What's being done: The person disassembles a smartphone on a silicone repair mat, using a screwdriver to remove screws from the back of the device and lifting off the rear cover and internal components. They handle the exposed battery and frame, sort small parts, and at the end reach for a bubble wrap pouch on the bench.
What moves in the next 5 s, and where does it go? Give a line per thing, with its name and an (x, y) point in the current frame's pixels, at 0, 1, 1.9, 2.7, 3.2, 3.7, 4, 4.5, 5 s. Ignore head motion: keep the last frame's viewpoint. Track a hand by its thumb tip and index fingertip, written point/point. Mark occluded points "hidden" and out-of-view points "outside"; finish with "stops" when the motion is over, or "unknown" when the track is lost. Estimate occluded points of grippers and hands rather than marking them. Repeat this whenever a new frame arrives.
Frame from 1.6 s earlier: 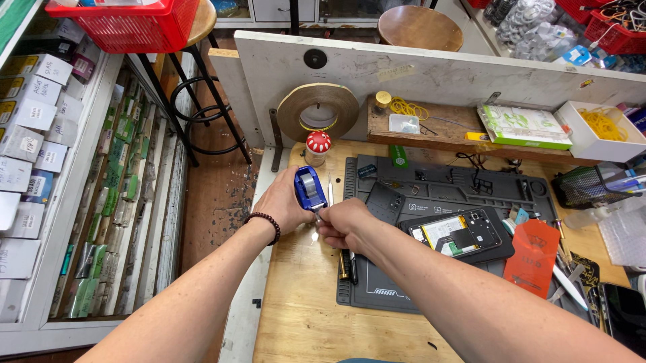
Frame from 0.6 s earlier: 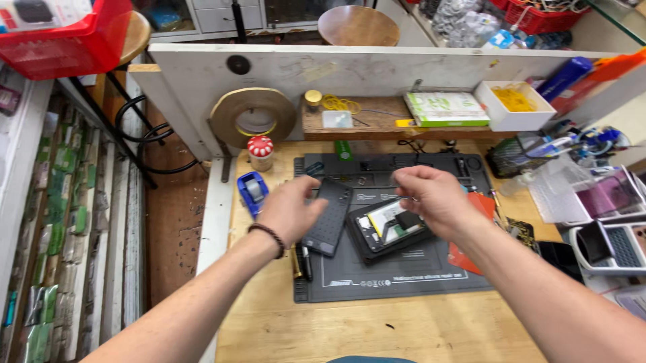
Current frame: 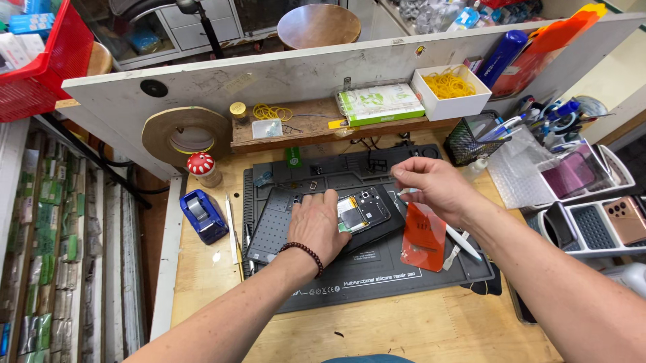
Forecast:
opened smartphone with exposed battery: (353, 213) (356, 224) (349, 205) (358, 205) (364, 205) (366, 207) (358, 205) (353, 221) (355, 212)
piece of clear tape: (398, 187) (389, 199) (394, 181) (370, 197) (370, 197) (370, 197) (370, 196) (367, 207) (371, 208)
left hand: (348, 237)/(333, 204) (340, 233)/(337, 222) (346, 225)/(337, 222) (353, 220)/(358, 211) (360, 223)/(365, 217) (361, 225)/(364, 221) (355, 219)/(358, 208) (355, 214)/(350, 203) (365, 206)/(363, 198)
right hand: (398, 172)/(396, 174) (393, 191)/(390, 194) (406, 176)/(403, 175) (379, 196)/(376, 200) (378, 199)/(375, 203) stops

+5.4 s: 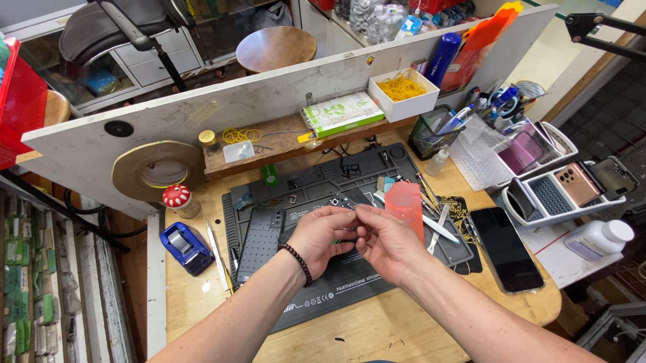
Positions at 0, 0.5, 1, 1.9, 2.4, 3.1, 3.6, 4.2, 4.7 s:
piece of clear tape: (356, 216) (362, 217) (348, 219) (347, 222) (339, 230) (341, 232) (337, 228) stops
left hand: (350, 212)/(350, 214) (358, 213)/(358, 216) (343, 215)/(342, 217) (343, 221)/(340, 222) (336, 231)/(335, 232) (338, 232)/(337, 233) (333, 229)/(331, 229) stops
right hand: (363, 208)/(360, 208) (369, 211)/(366, 209) (354, 213)/(351, 212) (353, 219)/(349, 217) (346, 229)/(342, 228) (348, 229)/(345, 230) (343, 223)/(342, 223) stops

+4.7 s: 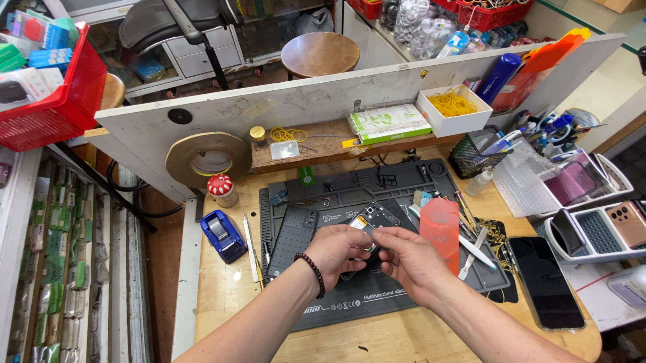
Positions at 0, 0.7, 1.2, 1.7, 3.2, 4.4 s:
bubble wrap pouch: (528, 179) (528, 179) (528, 179) (528, 179) (490, 181) (477, 183)
left hand: (369, 239)/(365, 237) (347, 237)/(346, 235) (340, 242)/(338, 242) (345, 229)/(345, 231) (418, 226)/(415, 230) (425, 229)/(422, 235)
right hand: (380, 233)/(377, 233) (402, 251)/(402, 243) (415, 237)/(424, 222) (435, 251)/(448, 232) (447, 223)/(450, 195) (452, 205)/(456, 186)

